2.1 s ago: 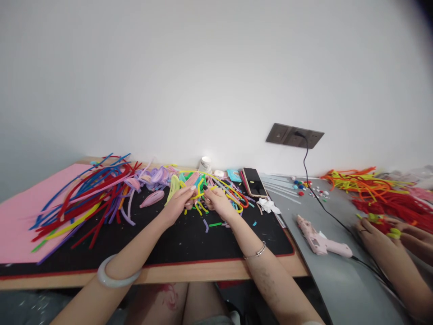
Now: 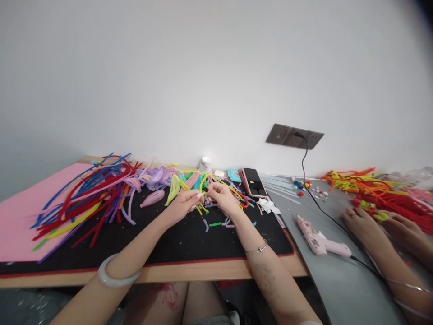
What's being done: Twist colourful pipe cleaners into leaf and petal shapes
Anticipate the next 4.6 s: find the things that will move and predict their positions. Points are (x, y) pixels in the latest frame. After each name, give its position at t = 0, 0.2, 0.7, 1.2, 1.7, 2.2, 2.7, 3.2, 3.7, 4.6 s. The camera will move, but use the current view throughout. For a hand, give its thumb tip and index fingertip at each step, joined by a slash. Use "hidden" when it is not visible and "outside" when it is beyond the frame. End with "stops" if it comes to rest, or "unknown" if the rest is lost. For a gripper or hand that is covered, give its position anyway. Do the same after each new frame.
left hand: (204, 195)/(201, 204) (205, 197)/(203, 207) (200, 197)/(201, 200) (201, 199)/(201, 205) (201, 192)/(200, 202) (203, 191)/(201, 198) (202, 190)/(197, 196) (203, 191)/(202, 195) (202, 198)/(204, 204) (200, 193)/(200, 196)

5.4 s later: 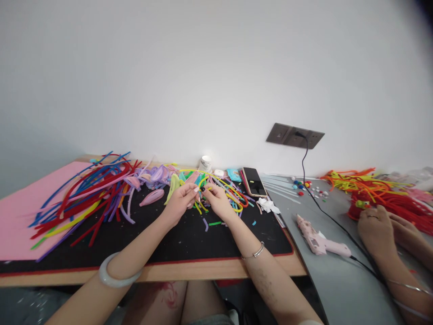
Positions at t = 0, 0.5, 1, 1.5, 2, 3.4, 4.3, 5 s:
left hand: (201, 189)/(199, 192) (201, 188)/(199, 191) (202, 192)/(199, 198) (200, 196)/(202, 199) (198, 194)/(200, 198) (204, 193)/(199, 198) (201, 198)/(200, 202) (200, 195)/(201, 200)

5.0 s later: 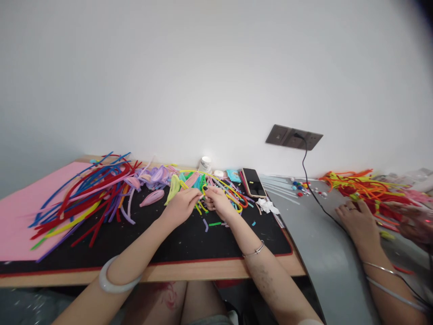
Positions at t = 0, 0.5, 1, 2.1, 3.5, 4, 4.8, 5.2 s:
left hand: (200, 196)/(201, 200) (201, 194)/(202, 198) (200, 191)/(199, 193) (199, 199)/(198, 204) (198, 194)/(196, 202) (199, 190)/(192, 198) (201, 192)/(198, 197) (203, 197)/(199, 201)

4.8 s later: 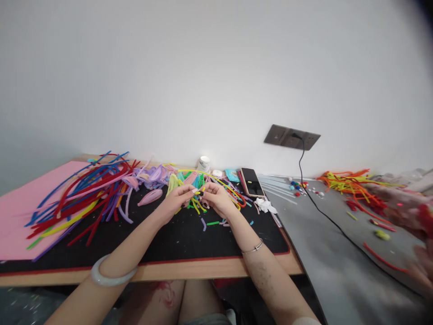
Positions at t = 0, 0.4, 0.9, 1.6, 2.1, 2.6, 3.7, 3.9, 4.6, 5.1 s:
right hand: (200, 194)/(202, 192) (201, 194)/(205, 194) (200, 190)/(204, 193) (201, 189)/(204, 194) (202, 186)/(204, 194) (203, 186)/(206, 195) (202, 189)/(210, 196) (201, 189)/(209, 198) (202, 196)/(206, 199) (200, 195)/(209, 198)

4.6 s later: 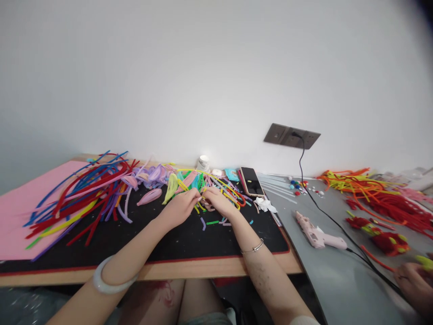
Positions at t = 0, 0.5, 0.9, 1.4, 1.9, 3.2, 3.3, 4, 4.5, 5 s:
yellow pipe cleaner: (201, 195) (201, 194) (200, 190) (200, 189) (198, 189) (198, 190) (198, 190) (198, 186) (200, 191) (200, 194)
left hand: (199, 198)/(198, 203) (200, 197)/(197, 203) (201, 193)/(196, 197) (197, 194)/(199, 193) (194, 193)/(197, 194) (199, 192)/(198, 192) (199, 192)/(198, 192) (193, 189)/(194, 189) (194, 193)/(199, 193) (196, 196)/(200, 198)
right hand: (201, 196)/(206, 198) (199, 194)/(208, 197) (204, 183)/(210, 194) (202, 183)/(205, 197) (199, 191)/(201, 197) (203, 190)/(205, 199) (203, 190)/(205, 199) (204, 188)/(203, 189) (199, 189)/(203, 196) (200, 194)/(205, 197)

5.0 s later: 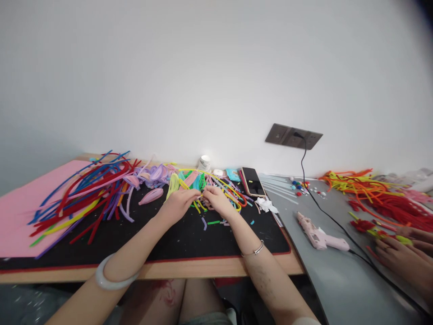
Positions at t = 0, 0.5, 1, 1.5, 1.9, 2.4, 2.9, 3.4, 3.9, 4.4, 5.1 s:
yellow pipe cleaner: (202, 194) (201, 193) (201, 194) (196, 197) (189, 201) (201, 199) (198, 198) (202, 191) (200, 193) (200, 194) (203, 198)
right hand: (201, 193)/(206, 197) (201, 191)/(206, 197) (202, 192)/(206, 196) (201, 189)/(202, 192) (200, 189)/(201, 193) (200, 195)/(205, 201) (200, 196)/(204, 201) (207, 186)/(207, 198) (200, 191)/(204, 198) stops

